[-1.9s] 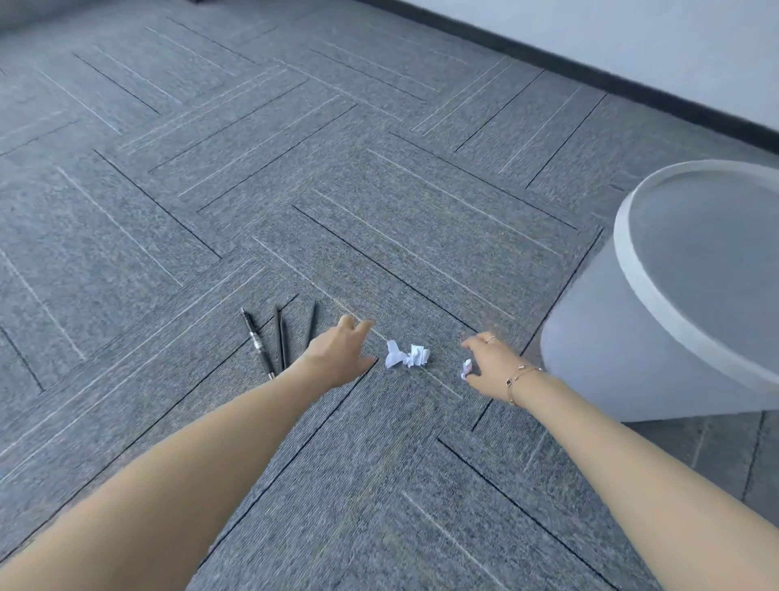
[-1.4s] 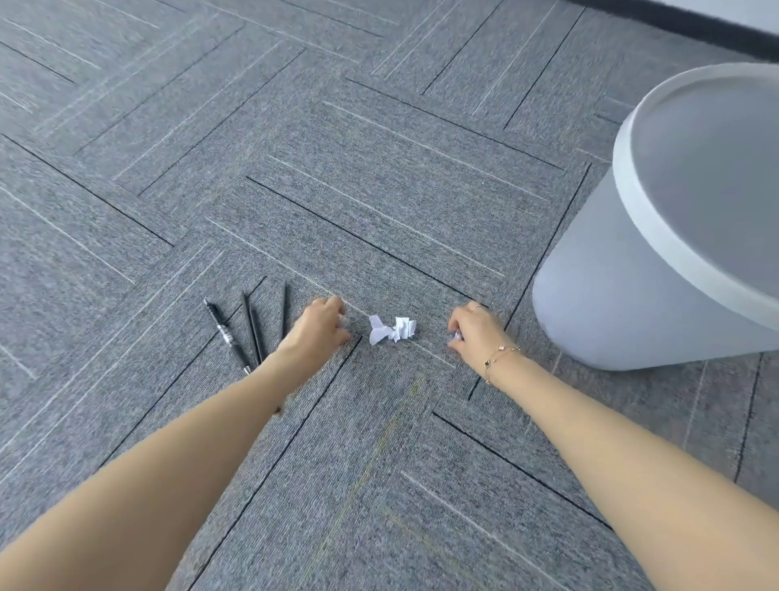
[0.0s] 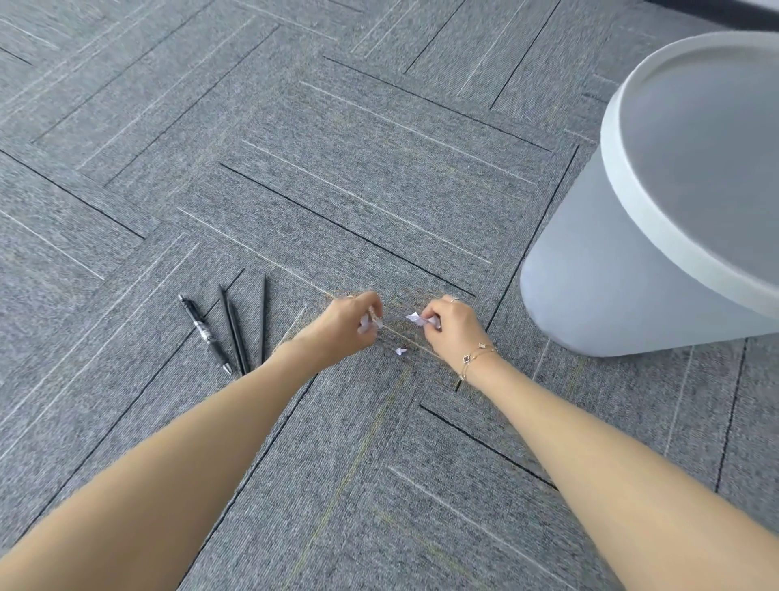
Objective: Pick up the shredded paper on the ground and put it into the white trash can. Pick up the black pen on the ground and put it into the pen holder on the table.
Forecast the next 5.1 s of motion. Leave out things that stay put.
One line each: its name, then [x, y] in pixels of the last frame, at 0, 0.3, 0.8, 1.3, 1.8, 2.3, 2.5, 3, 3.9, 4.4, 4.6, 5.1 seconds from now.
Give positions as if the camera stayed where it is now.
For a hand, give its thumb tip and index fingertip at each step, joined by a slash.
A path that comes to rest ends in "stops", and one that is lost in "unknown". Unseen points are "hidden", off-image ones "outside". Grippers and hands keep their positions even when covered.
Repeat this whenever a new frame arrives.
white paper scraps: [366, 323] [391, 346] [381, 335] [317, 333] [316, 322] [320, 211] [371, 90] outside hidden hidden hidden hidden
white paper scraps: [422, 319] [436, 326] [430, 333] [419, 336] [444, 320] [469, 230] [586, 100] outside hidden hidden hidden hidden
left hand: [374, 327]/[381, 322] [402, 357]/[409, 346] [392, 339]/[387, 342] [334, 332]/[325, 335] [333, 320]/[328, 320] [338, 222]/[332, 223] [390, 108]/[379, 110] outside [741, 174]/[736, 157] [519, 81]/[532, 88] [371, 133]/[378, 140] [151, 286]/[155, 294]
right hand: [430, 320]/[424, 322] [439, 325]/[441, 328] [429, 329]/[434, 331] [421, 336]/[427, 339] [444, 320]/[448, 326] [482, 227]/[483, 242] [625, 92]/[603, 117] outside outside [731, 102]/[693, 92] [569, 95]/[545, 78] [317, 270]/[314, 247]

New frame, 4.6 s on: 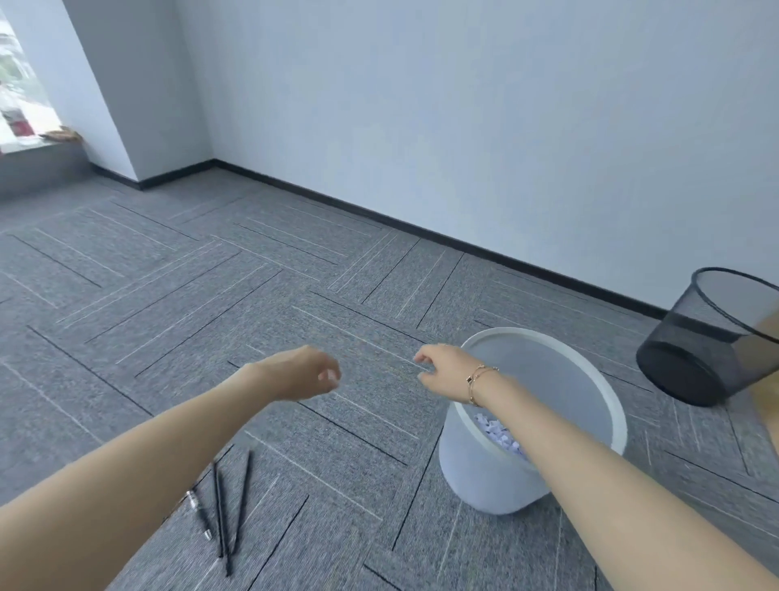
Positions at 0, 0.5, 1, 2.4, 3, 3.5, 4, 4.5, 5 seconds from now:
black pen and pencil bunch: [203, 512] [203, 512] [203, 512] [195, 516] [172, 538] [202, 509] [231, 420] [220, 206] outside
bunch of thin black pens: [241, 502] [241, 502] [241, 502] [240, 510] [224, 532] [267, 495] [298, 416] [360, 210] hidden
left hand: [337, 383]/[340, 381] [185, 461]/[182, 467] [194, 485]/[173, 512] [210, 509]/[192, 522] [183, 519]/[173, 534] [213, 505]/[203, 510] [245, 406]/[236, 417] [235, 217]/[219, 207] outside
right hand: [420, 372]/[415, 358] [298, 448]/[296, 431] [247, 484]/[262, 476] [239, 495]/[258, 491] [223, 531]/[242, 499] [262, 486]/[266, 490] [290, 413]/[299, 422] [345, 224]/[364, 227] unknown

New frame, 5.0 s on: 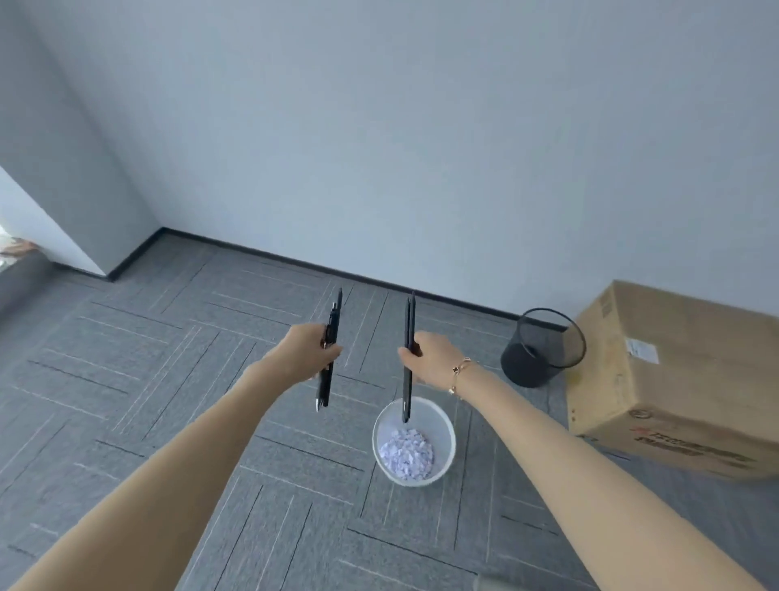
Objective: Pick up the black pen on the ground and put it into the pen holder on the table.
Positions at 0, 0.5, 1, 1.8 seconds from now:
black pen and pencil bunch: [329, 350] [560, 426] outside outside
bunch of thin black pens: [409, 356] [699, 482] outside outside
left hand: [338, 345]/[325, 355] [576, 426]/[550, 431] outside outside
right hand: [399, 350]/[415, 361] [674, 456]/[708, 496] outside outside

